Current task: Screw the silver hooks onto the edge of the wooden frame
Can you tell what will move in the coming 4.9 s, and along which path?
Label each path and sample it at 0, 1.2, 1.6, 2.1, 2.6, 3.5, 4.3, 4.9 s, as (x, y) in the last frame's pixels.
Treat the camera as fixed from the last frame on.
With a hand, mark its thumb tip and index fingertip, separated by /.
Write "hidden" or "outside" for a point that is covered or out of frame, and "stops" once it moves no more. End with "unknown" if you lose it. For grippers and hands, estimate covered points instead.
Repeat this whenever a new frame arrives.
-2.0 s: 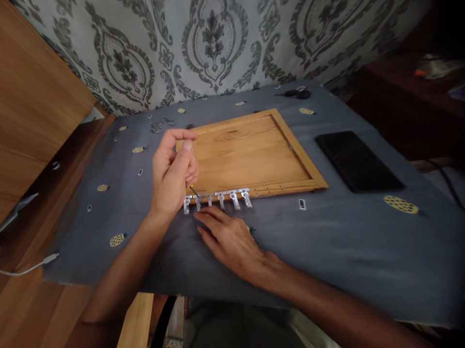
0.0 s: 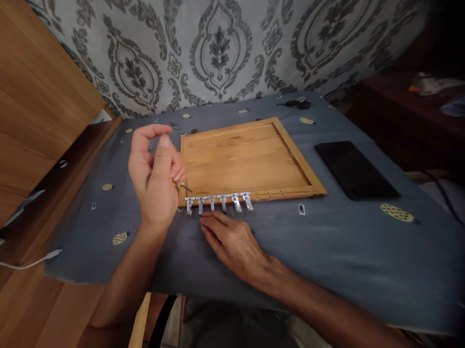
small yellow and black screwdriver: (178, 184) (175, 188) (175, 189) (187, 193) (198, 196) hidden (186, 190) hidden
left hand: (172, 128)/(171, 135) (170, 135)/(170, 142) (173, 137)/(170, 143) (187, 146)/(185, 149) (198, 152)/(196, 154) (203, 154)/(202, 154) (185, 145)/(182, 146) (152, 161)/(156, 160)
right hand: (206, 227)/(197, 225) (205, 227)/(196, 219) (206, 226)/(198, 222) (205, 229)/(199, 229) (206, 229)/(200, 229) (206, 231)/(200, 232) (207, 235)/(200, 236) (204, 252)/(204, 250)

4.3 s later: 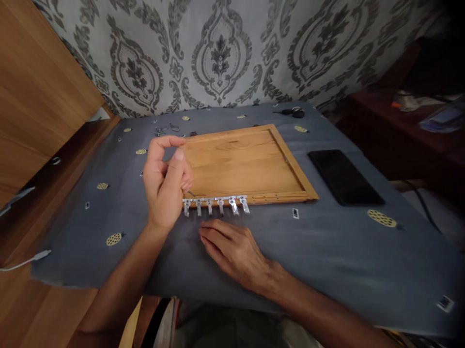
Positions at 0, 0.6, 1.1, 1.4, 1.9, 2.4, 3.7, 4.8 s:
left hand: (189, 146)/(185, 147) (154, 161)/(158, 160) (145, 169)/(149, 169) (145, 169)/(151, 170) (150, 172)/(155, 171) (149, 173)/(153, 171) (148, 172)/(153, 171) (147, 163)/(157, 165)
right hand: (205, 236)/(198, 238) (201, 253)/(201, 252) (199, 256)/(200, 250) (243, 219)/(240, 221) (236, 215)/(235, 217) (235, 216)/(233, 218) (221, 222)/(220, 221) (179, 261)/(187, 265)

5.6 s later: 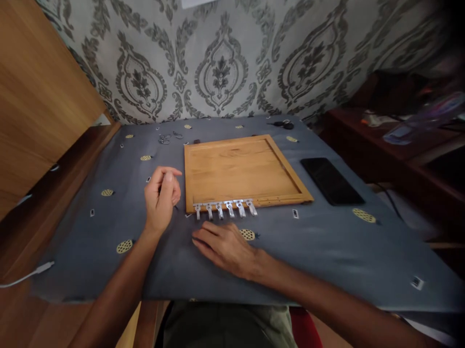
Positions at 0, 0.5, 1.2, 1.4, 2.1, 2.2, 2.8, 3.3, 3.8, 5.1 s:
small yellow and black screwdriver: (175, 206) (193, 187) (202, 189) (201, 188) (202, 189) (202, 189) (202, 190) (196, 184) (206, 189) (204, 186)
left hand: (172, 171)/(180, 178) (181, 146)/(189, 159) (196, 153)/(203, 163) (195, 153)/(202, 163) (197, 153)/(202, 163) (197, 153)/(202, 163) (198, 156)/(203, 165) (201, 153)/(200, 159) (215, 154)/(215, 166) (203, 153)/(206, 157)
right hand: (194, 240)/(195, 240) (206, 234)/(203, 237) (205, 238)/(200, 239) stops

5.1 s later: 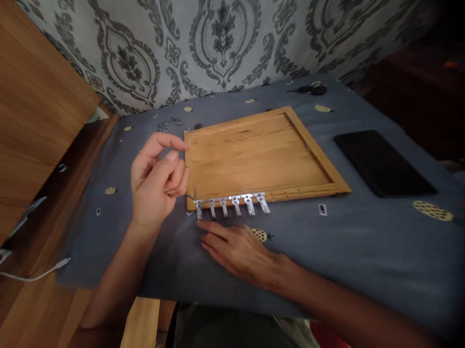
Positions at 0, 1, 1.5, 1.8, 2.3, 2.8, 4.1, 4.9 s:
small yellow and black screwdriver: (186, 194) (183, 193) (190, 196) (195, 199) (195, 197) hidden (192, 198) (196, 200)
left hand: (182, 149)/(186, 154) (182, 152)/(181, 155) (189, 153)/(189, 157) (204, 161)/(209, 162) (202, 164)/(206, 165) (210, 169)/(214, 170) (192, 160)/(192, 158) (194, 163)/(197, 162)

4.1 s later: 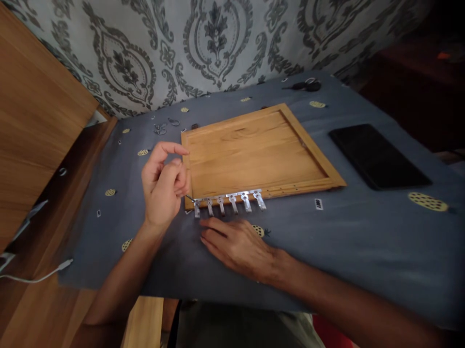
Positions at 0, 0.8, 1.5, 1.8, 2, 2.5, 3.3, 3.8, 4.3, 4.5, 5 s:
small yellow and black screwdriver: (186, 195) (190, 197) (186, 190) (185, 186) (193, 193) (194, 192) (188, 189) (186, 193) (188, 194) (178, 190) (192, 192)
left hand: (185, 159)/(185, 156) (188, 161)/(190, 161) (205, 166)/(209, 167) (193, 151)/(194, 155) (188, 147)/(191, 159) (199, 145)/(198, 161) (183, 145)/(187, 160) (177, 148)/(182, 160) (181, 151)/(185, 163) (186, 158)/(196, 168) (193, 149)/(207, 148)

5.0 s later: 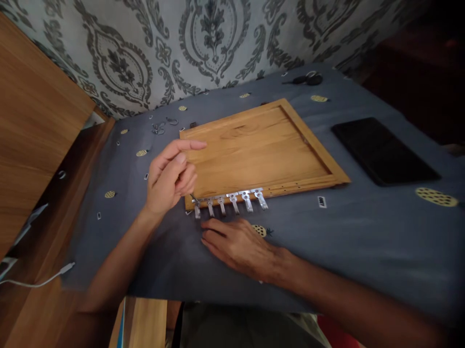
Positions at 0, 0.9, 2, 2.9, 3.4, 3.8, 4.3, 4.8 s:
small yellow and black screwdriver: (190, 194) (190, 199) (190, 199) (194, 200) (164, 186) (185, 186) (188, 186) (207, 198)
left hand: (190, 149)/(205, 148) (176, 154)/(185, 152) (179, 158)/(186, 155) (190, 167)/(199, 160) (174, 160)/(176, 155) (193, 162)/(198, 158) (196, 165)/(201, 158) (204, 165)/(212, 156)

